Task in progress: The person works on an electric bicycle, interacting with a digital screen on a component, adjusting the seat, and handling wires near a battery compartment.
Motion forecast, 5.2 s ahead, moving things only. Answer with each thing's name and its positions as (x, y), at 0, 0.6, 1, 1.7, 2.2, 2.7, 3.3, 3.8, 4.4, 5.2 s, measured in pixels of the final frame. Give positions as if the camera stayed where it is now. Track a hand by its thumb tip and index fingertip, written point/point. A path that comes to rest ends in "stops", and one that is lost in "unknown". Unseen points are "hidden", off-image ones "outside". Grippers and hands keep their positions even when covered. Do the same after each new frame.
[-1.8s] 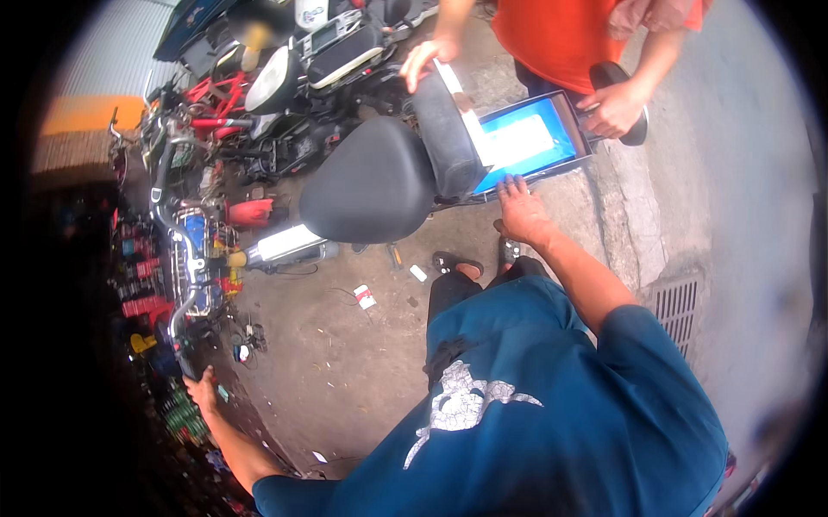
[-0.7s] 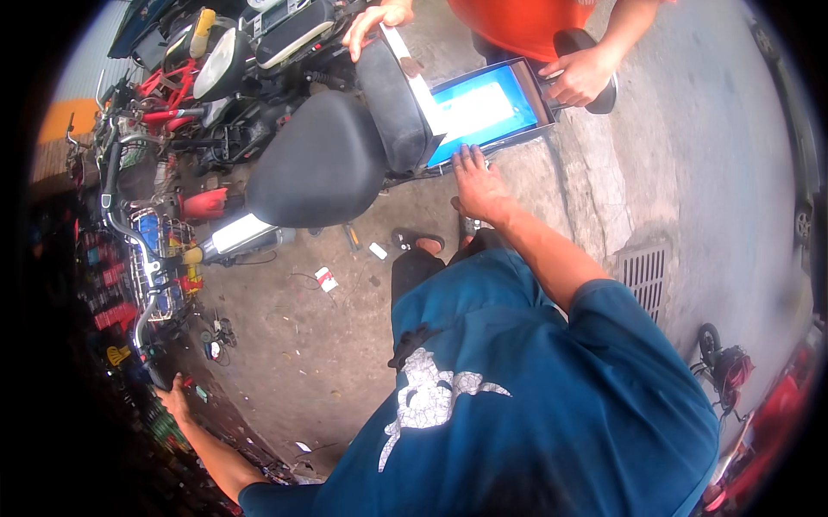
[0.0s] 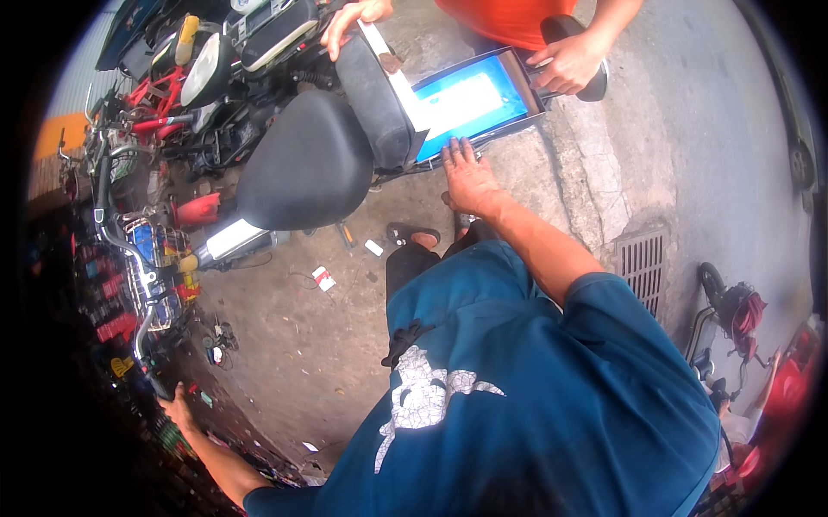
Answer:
left hand: (180, 384)/(158, 396) (176, 386)/(154, 396) (168, 343)/(147, 360) (275, 246)/(260, 235) (312, 260)/(296, 246) (342, 272)/(332, 261) (321, 236)/(305, 217) (313, 210)/(288, 182) (318, 209)/(293, 178) (309, 193)/(280, 161)
right hand: (451, 194)/(448, 147) (448, 196)/(446, 146) (432, 187)/(441, 152) (508, 314)/(512, 315) (492, 316)/(497, 317) (531, 285)/(536, 284) (495, 313)/(500, 313) (501, 305)/(506, 303) (500, 313)/(505, 312) (560, 304)/(561, 303)

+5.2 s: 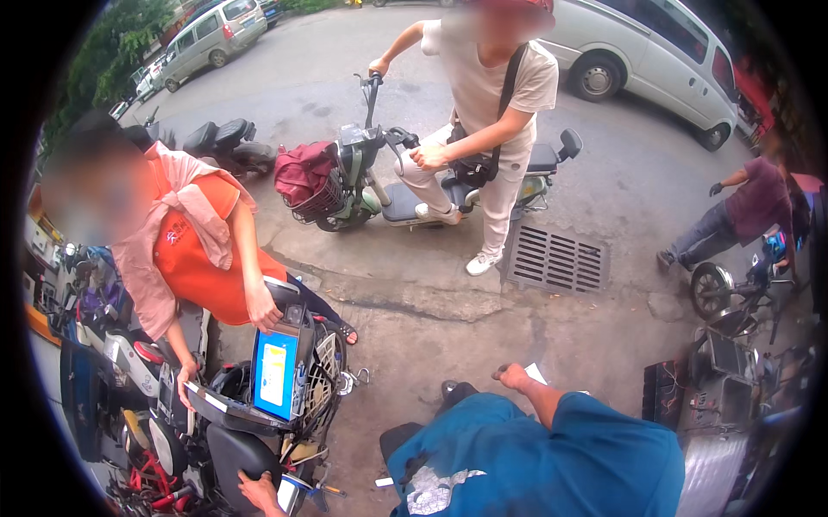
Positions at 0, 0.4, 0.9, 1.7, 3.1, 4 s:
right hand: (492, 376)/(499, 372) (504, 383)/(511, 380) (497, 376)/(503, 373) (500, 380)/(505, 378) (490, 380)/(496, 375) outside

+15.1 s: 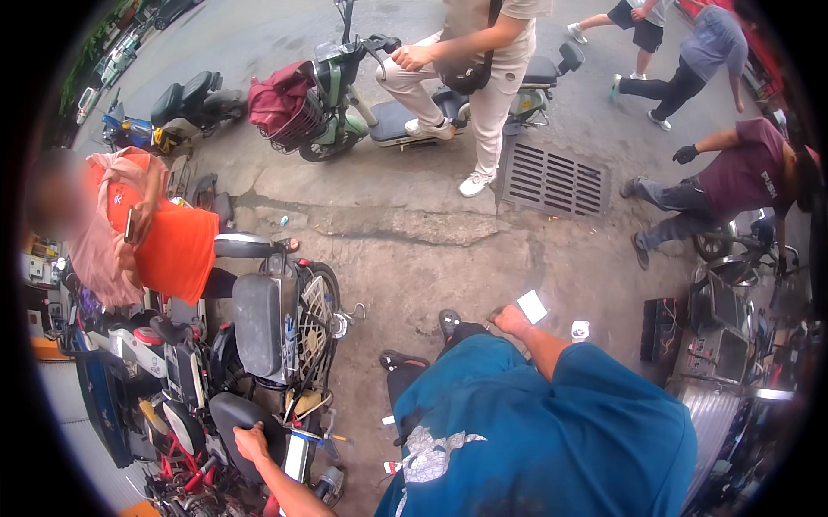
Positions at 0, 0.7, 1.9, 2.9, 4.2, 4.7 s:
left hand: (260, 425)/(240, 429) (259, 425)/(240, 428) (129, 445)/(110, 437) (143, 476)/(123, 479) (377, 381)/(369, 379) (407, 438)/(407, 437)
right hand: (488, 317)/(493, 317) (488, 319)/(494, 317) (498, 318)/(503, 317) (499, 318)/(503, 316) (504, 312)/(506, 312) (477, 301)/(482, 300)

